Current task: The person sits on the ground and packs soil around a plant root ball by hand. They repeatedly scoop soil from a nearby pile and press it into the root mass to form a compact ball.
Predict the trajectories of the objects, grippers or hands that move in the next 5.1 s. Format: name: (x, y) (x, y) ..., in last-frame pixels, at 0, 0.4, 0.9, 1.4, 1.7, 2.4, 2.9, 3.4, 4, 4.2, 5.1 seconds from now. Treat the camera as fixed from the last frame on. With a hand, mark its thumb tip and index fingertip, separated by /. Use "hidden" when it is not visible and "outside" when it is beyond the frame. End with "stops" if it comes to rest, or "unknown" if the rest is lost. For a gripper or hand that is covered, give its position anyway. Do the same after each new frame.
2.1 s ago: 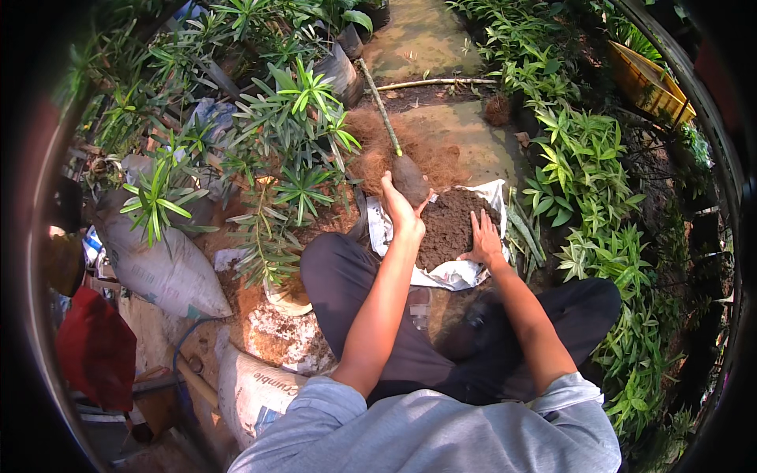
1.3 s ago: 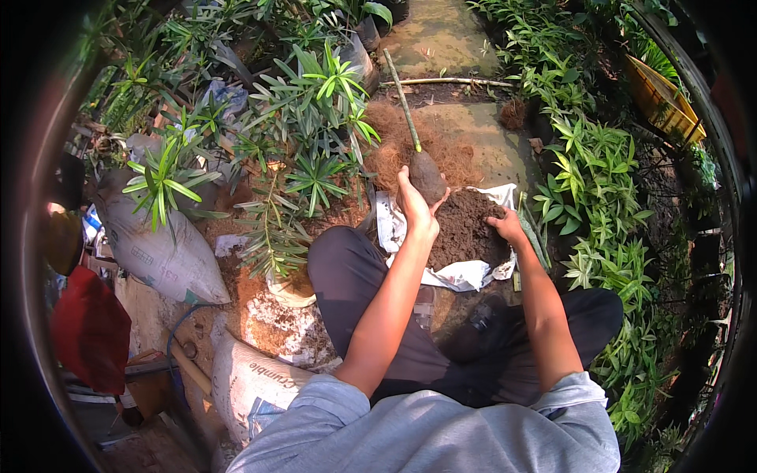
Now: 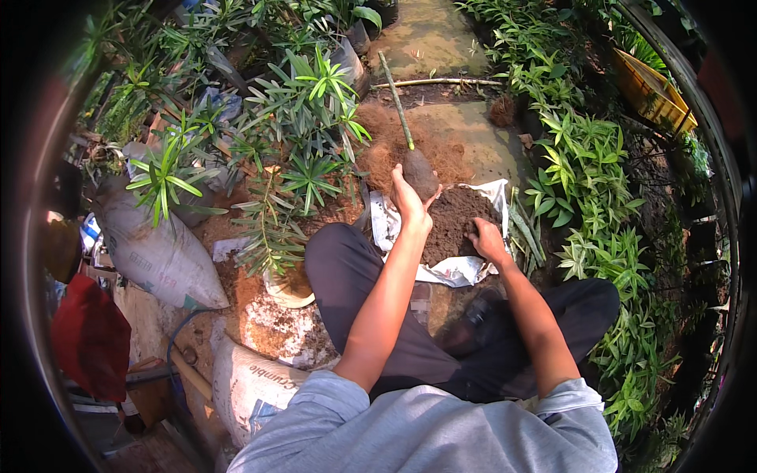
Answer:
soil root ball with green stem: (419, 174) (422, 174) (426, 178) (425, 177) (416, 172) (399, 166) (401, 168) (409, 169) (422, 177) (427, 181) (455, 192)
left hand: (396, 165)/(415, 164) (399, 165)/(420, 165) (405, 166)/(424, 168) (405, 166)/(422, 167) (396, 163)/(413, 161) (375, 162)/(392, 156) (377, 163)/(394, 157) (383, 164)/(399, 159) (402, 166)/(418, 165) (408, 168)/(424, 168) (432, 176)/(460, 180)
right hand: (468, 236)/(473, 220) (491, 201)/(487, 200) (485, 218)/(486, 206) (484, 229)/(486, 207) (474, 213)/(472, 193) (433, 182)/(432, 167) (467, 196)/(462, 181) (475, 248)/(475, 225) (497, 191)/(484, 193) (497, 188)/(487, 192) (516, 177)/(504, 194)

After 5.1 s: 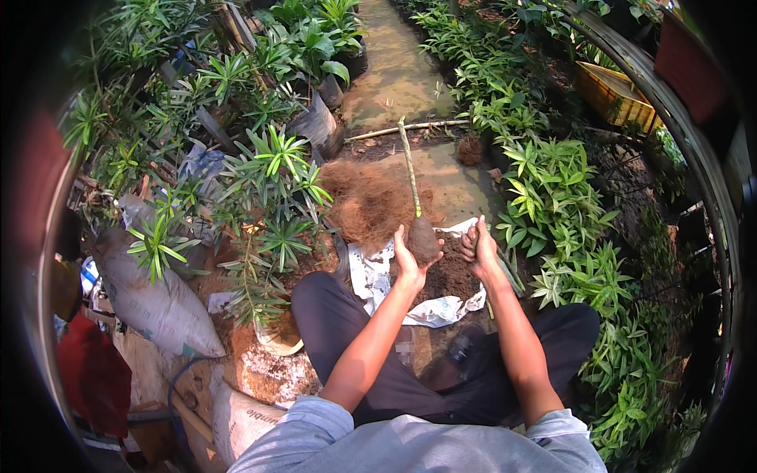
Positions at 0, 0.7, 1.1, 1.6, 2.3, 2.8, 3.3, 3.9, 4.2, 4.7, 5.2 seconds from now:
soil root ball with green stem: (422, 239) (420, 238) (432, 236) (445, 246) (433, 238) (402, 237) (391, 239) (394, 231) (390, 228) (365, 221) (363, 221)
small clump of dark soil: (472, 241) (468, 239) (464, 238) (472, 226) (485, 224) (480, 227) (473, 233) hidden hidden hidden hidden
left hand: (399, 226)/(427, 227) (399, 226)/(422, 226) (436, 230)/(440, 230) (446, 245)/(453, 235) (436, 238)/(443, 231) (412, 239)/(390, 223) (400, 239)/(395, 229) (386, 229)/(412, 212) (386, 225)/(401, 210) (359, 217)/(368, 202) (353, 214)/(370, 202)
right hand: (482, 216)/(471, 234) (472, 220)/(464, 224) (467, 223)/(463, 219) (466, 221)/(469, 213) (480, 218)/(485, 209) (479, 219)/(481, 212) (480, 217)/(474, 216) (485, 215)/(477, 237) (449, 224)/(441, 218) (408, 242)/(402, 230) (417, 226)/(413, 209)

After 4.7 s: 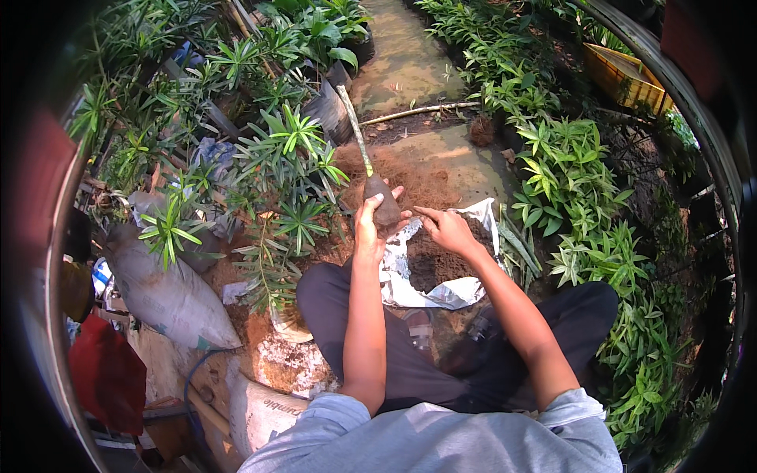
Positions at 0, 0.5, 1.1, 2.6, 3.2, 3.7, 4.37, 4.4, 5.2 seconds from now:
soil root ball with green stem: (381, 201) (380, 201) (378, 202) (388, 200) (438, 215) stops
left hand: (376, 197)/(384, 183) (369, 194)/(386, 182) (371, 195)/(379, 182) (383, 196)/(391, 181) (431, 209)/(442, 199) (436, 210)/(446, 201) stops
right hand: (424, 222)/(419, 210) (433, 205)/(429, 189) (424, 210)/(419, 195) (469, 183)/(462, 207) (497, 184)/(486, 200) (496, 198)/(485, 202) (513, 197)/(501, 217) (512, 195)/(497, 210) (514, 188)/(503, 202)

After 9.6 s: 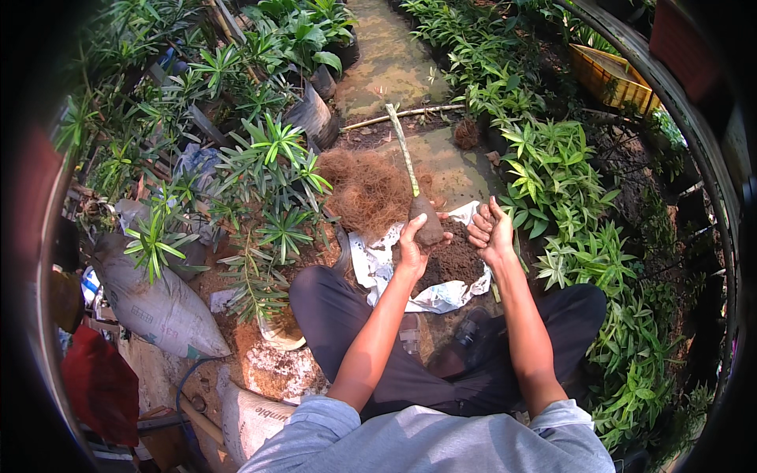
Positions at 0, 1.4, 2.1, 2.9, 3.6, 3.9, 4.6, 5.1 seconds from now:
small clump of dark soil: (486, 226) (479, 212) (475, 212) (475, 214) (474, 210) (477, 214) (476, 214) (451, 206)
right hand: (495, 198)/(487, 213) (481, 203)/(472, 197) (480, 202)/(468, 196) (466, 218)/(465, 202) (467, 205)/(465, 199) (474, 204)/(466, 203) (481, 198)/(466, 203) (467, 203)/(458, 190)

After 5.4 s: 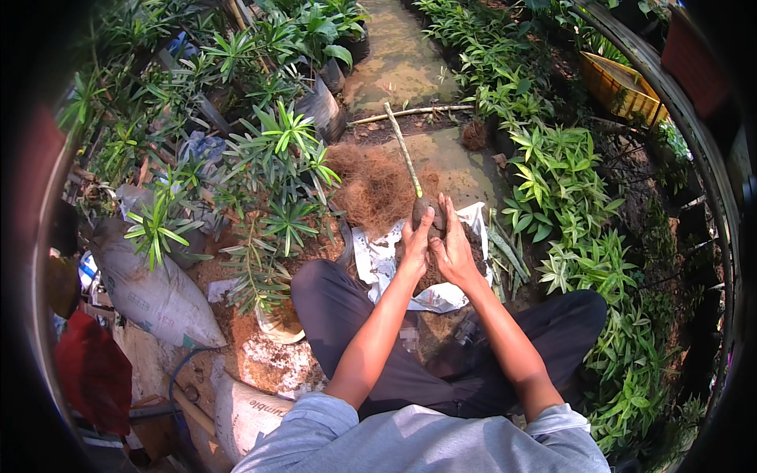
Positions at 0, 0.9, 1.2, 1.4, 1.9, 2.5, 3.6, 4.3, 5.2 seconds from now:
soil root ball with green stem: (428, 220) (448, 243) (447, 232) (441, 238) (448, 240) stops
left hand: (429, 208)/(429, 205) (404, 224)/(420, 221) (399, 219)/(437, 216) (390, 228)/(426, 225) (398, 221)/(443, 215) (402, 231)/(446, 221) (397, 233)/(445, 219) (394, 226)/(445, 215) (394, 226)/(440, 216)
right hand: (432, 234)/(452, 196) (444, 218)/(445, 225) (438, 226)/(448, 209) (420, 238)/(442, 214) (441, 231)/(439, 208) (439, 229)/(439, 222) (426, 243)/(432, 220) (434, 232)/(441, 226) (454, 214)/(448, 223)

